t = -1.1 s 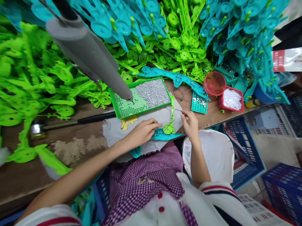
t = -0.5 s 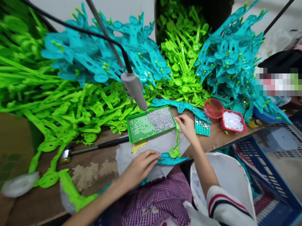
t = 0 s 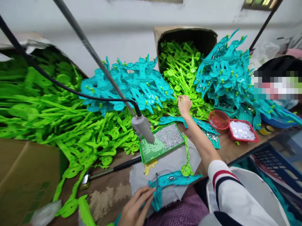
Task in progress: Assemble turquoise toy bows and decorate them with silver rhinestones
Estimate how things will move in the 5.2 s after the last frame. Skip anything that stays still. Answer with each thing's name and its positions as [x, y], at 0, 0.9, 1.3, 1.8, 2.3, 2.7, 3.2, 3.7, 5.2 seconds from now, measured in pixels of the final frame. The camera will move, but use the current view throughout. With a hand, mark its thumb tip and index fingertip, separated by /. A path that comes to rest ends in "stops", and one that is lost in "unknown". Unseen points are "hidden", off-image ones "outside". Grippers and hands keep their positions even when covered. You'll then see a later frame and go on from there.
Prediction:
translucent white plastic cover piece: hidden [188, 126] [202, 156] [190, 151] [190, 151] [194, 151] [193, 151] [191, 150] [191, 153]
left hand: [153, 199]/[157, 188] [175, 172]/[174, 158] [195, 172]/[193, 164] [192, 171]/[190, 159] [191, 169]/[188, 161] [186, 171]/[184, 160] [189, 173]/[187, 162] [189, 173]/[187, 161] [193, 165]/[190, 154]
right hand: [177, 98]/[175, 97] [204, 116]/[202, 122] [200, 150]/[200, 148] [192, 144]/[192, 140] [189, 139]/[190, 138] [192, 143]/[192, 140] [191, 144]/[191, 141] [190, 142]/[189, 139] [189, 143]/[185, 137]

